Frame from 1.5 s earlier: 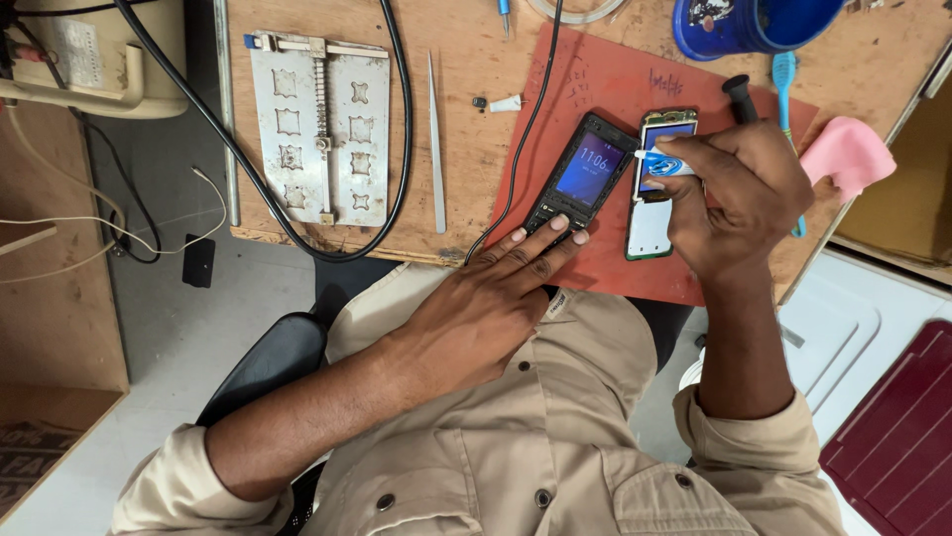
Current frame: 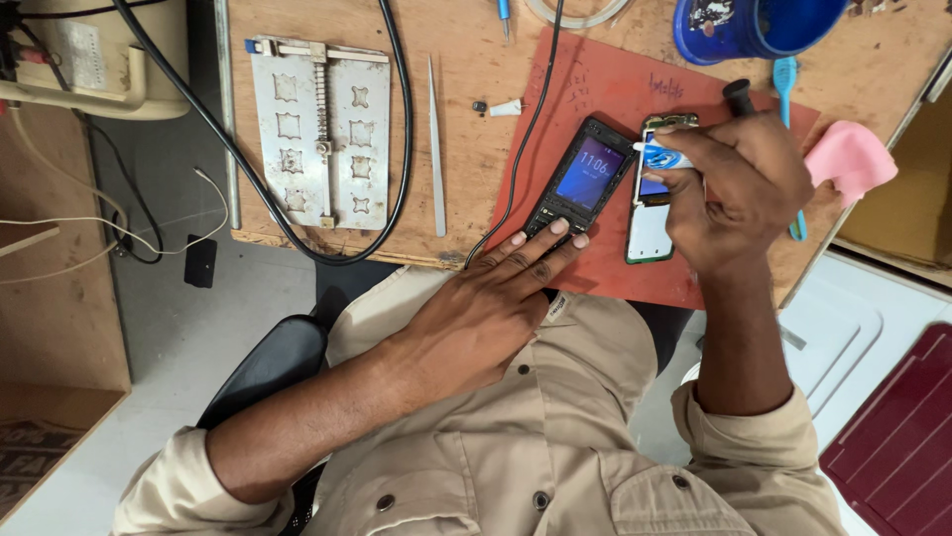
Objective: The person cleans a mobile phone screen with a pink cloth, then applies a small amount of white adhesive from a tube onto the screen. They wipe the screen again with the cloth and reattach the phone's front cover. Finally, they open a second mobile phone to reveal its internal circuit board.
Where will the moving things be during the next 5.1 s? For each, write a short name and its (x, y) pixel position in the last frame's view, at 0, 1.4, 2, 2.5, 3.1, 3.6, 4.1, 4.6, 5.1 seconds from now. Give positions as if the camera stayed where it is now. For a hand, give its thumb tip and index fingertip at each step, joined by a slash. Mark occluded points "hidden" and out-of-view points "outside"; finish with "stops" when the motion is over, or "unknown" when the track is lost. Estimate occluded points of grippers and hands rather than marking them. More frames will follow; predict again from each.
blue and white glue tube: (666, 155) (648, 144) (639, 145) (636, 138) (627, 142) (637, 151) (647, 157) (658, 161) (682, 167)
right hand: (671, 164)/(671, 134) (637, 146)/(649, 119) (632, 144)/(638, 119) (634, 138)/(638, 109) (634, 143)/(627, 118) (626, 152)/(637, 124) (640, 152)/(648, 130) (669, 168)/(663, 134) (681, 175)/(692, 140)

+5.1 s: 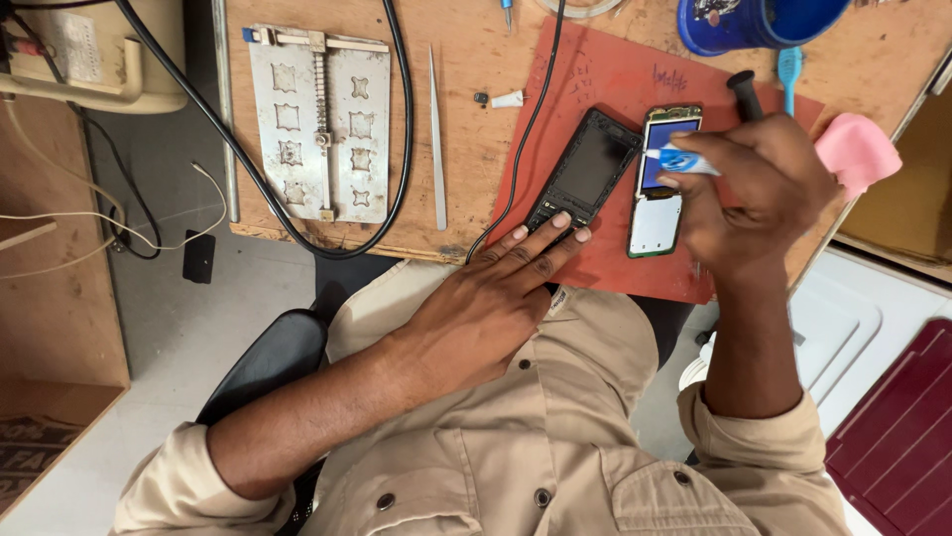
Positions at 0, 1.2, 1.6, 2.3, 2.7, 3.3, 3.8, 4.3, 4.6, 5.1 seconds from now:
blue and white glue tube: (683, 161) (656, 132) (652, 135) (748, 147) (775, 162) (793, 168) stops
pink cloth: (858, 152) (858, 152) (858, 152) (858, 152) (858, 152) (858, 152) (866, 152) (627, 192) (598, 166) (597, 180)
black-framed clear screen cover: hidden hidden hidden hidden (546, 289) (551, 299) (527, 300) hidden hidden hidden
left hand: (514, 318)/(523, 310) (532, 331)/(514, 319) (528, 329)/(512, 318) (530, 331)/(513, 320) (550, 307)/(528, 299) (549, 313)/(539, 290) (522, 288)/(517, 273) (520, 335)/(513, 317) stops
right hand: (683, 169)/(692, 134) (646, 132)/(672, 109) (643, 133)/(663, 111) (747, 154)/(779, 136) (794, 172)/(821, 136) (764, 194)/(776, 212) (888, 158)/(921, 135) (654, 199)/(650, 187) (601, 179)/(592, 162) (603, 184)/(595, 170)

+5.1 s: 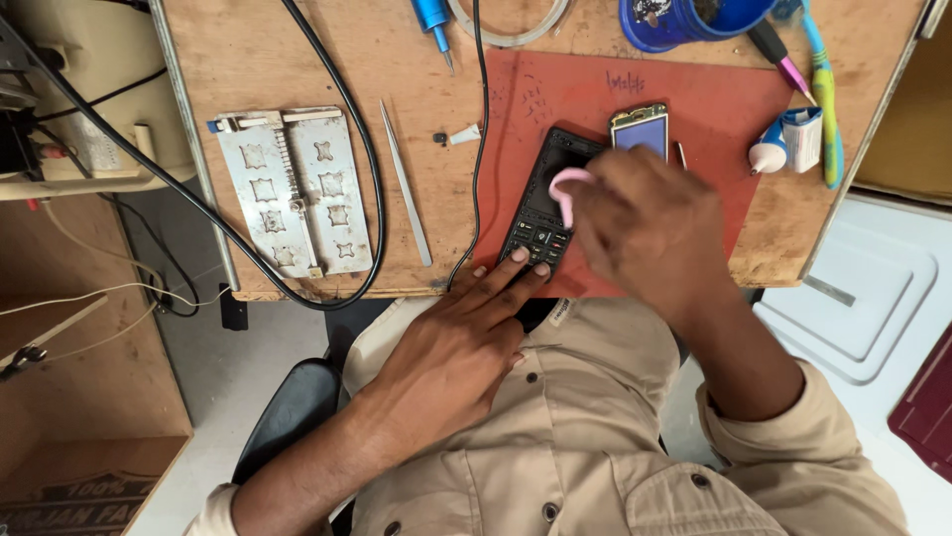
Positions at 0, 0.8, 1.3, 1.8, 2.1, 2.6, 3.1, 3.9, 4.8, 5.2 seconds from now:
pink cloth: (567, 191) (547, 204) (623, 185) (578, 203) (575, 199) (776, 233) (790, 222) (740, 201) (614, 153) (584, 171)
left hand: (510, 356)/(504, 343) (512, 358)/(504, 344) (511, 356)/(505, 340) (512, 358)/(506, 341) (513, 357)/(507, 339) (513, 362)/(504, 346) (522, 359)/(504, 356) (524, 352)/(487, 346) stops
right hand: (571, 195)/(559, 184) (572, 229)/(549, 207) (642, 202)/(622, 190) (597, 236)/(579, 212) (596, 233)/(586, 213) (788, 245)/(771, 228) (776, 231)/(778, 214) (731, 213)/(740, 186) (595, 164)/(602, 134) (574, 176)/(578, 148)

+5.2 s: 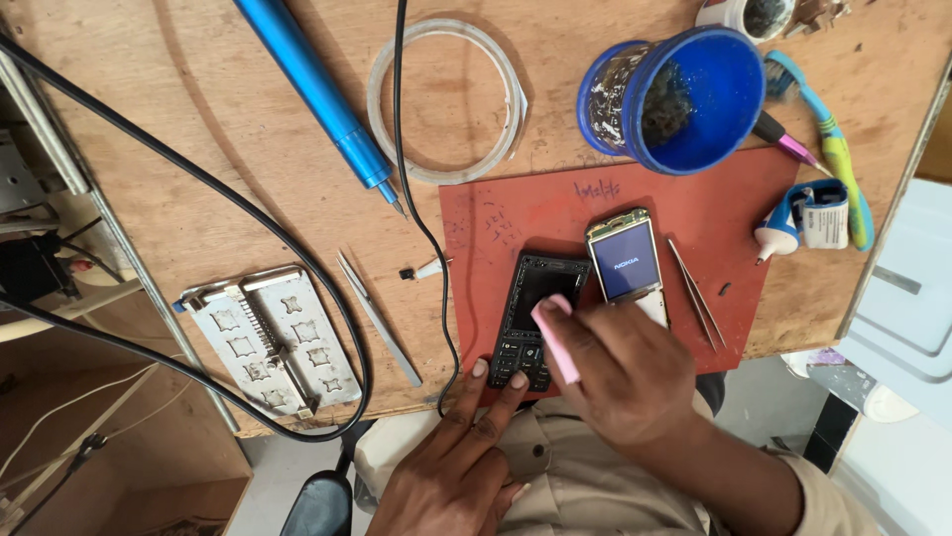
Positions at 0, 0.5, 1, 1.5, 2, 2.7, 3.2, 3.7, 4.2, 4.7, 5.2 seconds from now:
pink cloth: (555, 335) (550, 315) (532, 341) (533, 328) (792, 222) (755, 232) stops
black-framed clear screen cover: hidden hidden hidden hidden hidden (539, 438) (555, 456) (561, 414) (550, 395) (542, 308) (539, 305)
left hand: (521, 492)/(477, 489) (519, 493)/(478, 493) (519, 494)/(478, 492) (518, 494)/(482, 490) (483, 471)/(468, 472) (489, 436)/(486, 456) (540, 456)/(510, 451) (508, 429)/(507, 448) (507, 410)/(497, 421) (492, 415)/(466, 406) (523, 418)/(510, 356)
right hand: (552, 316)/(549, 299) (550, 302)/(544, 285) (528, 324)/(525, 306) (536, 328)/(528, 304) (800, 261)/(821, 223) (566, 461)/(553, 371) (578, 446)/(582, 370) (599, 407)/(587, 390) (596, 379)/(597, 356) (581, 285)/(576, 265) (573, 282)/(570, 262)

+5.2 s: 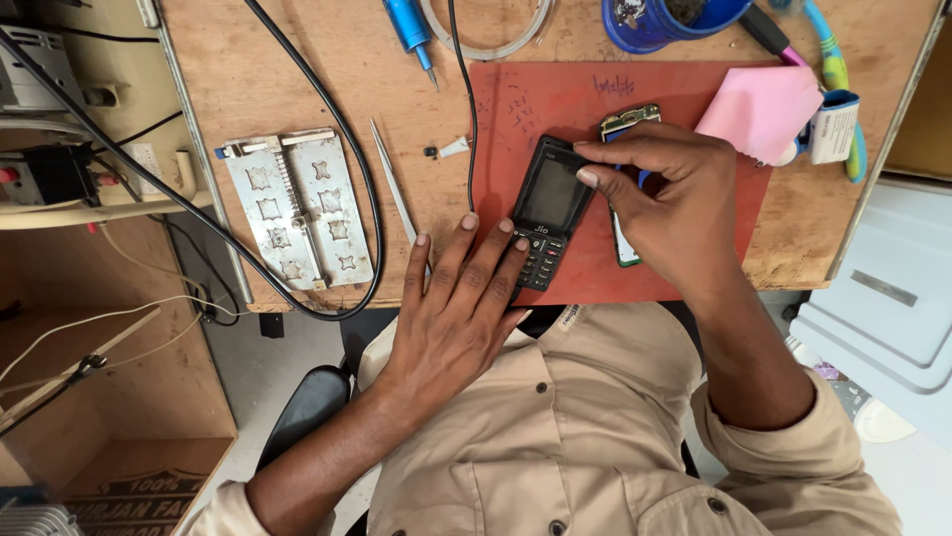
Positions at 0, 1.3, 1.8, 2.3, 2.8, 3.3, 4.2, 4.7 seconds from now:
left hand: (526, 316)/(519, 245) (520, 298)/(525, 244) (511, 297)/(527, 241) (524, 300)/(531, 240) (529, 295)/(528, 239) (527, 304)/(528, 241) (535, 312)/(529, 245) (543, 311)/(532, 241)
right hand: (585, 170)/(584, 144) (578, 184)/(586, 155) (560, 191)/(579, 153) (576, 189)/(547, 158) (570, 207)/(571, 153) (565, 227)/(578, 168) (578, 221)/(588, 160) (554, 282)/(555, 240)

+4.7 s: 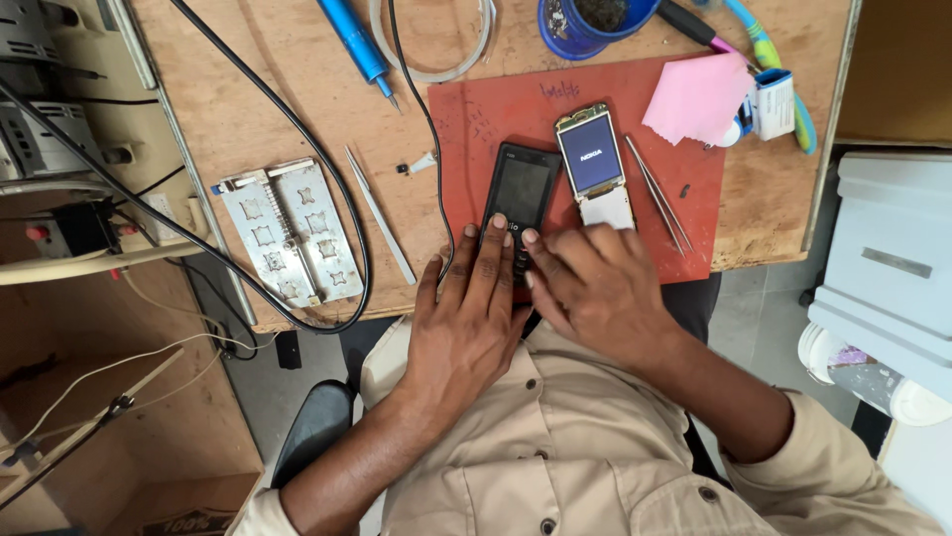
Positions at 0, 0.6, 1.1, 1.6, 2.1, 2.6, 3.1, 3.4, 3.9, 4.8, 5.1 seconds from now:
black-framed clear screen cover: (522, 188) (522, 188) (493, 186) (491, 191) (491, 195) (501, 210) (496, 224) (493, 223) (497, 238) (512, 232) (515, 208)
black keypad phone: (518, 211) (523, 210) (494, 208) (494, 211) (494, 217) (502, 230) (498, 244) (496, 241) (502, 256) (512, 247) (514, 233)
left hand: (526, 304)/(506, 237) (512, 280)/(488, 212) (483, 236)/(472, 201) (474, 230)/(475, 213) (479, 233)/(469, 217) (483, 242)/(478, 225) (473, 233)/(471, 232) (473, 232)/(466, 207) (521, 193)/(485, 211) (522, 191)/(518, 176) (527, 180)/(516, 157)
right hand: (532, 274)/(527, 234) (566, 258)/(569, 228) (521, 265)/(535, 210) (521, 252)/(527, 209) (521, 255)/(514, 207) (524, 242)/(514, 222) (521, 246)/(512, 242) (522, 246)/(511, 231) (517, 261)/(506, 245) (541, 268)/(534, 230) (640, 234)/(638, 215)

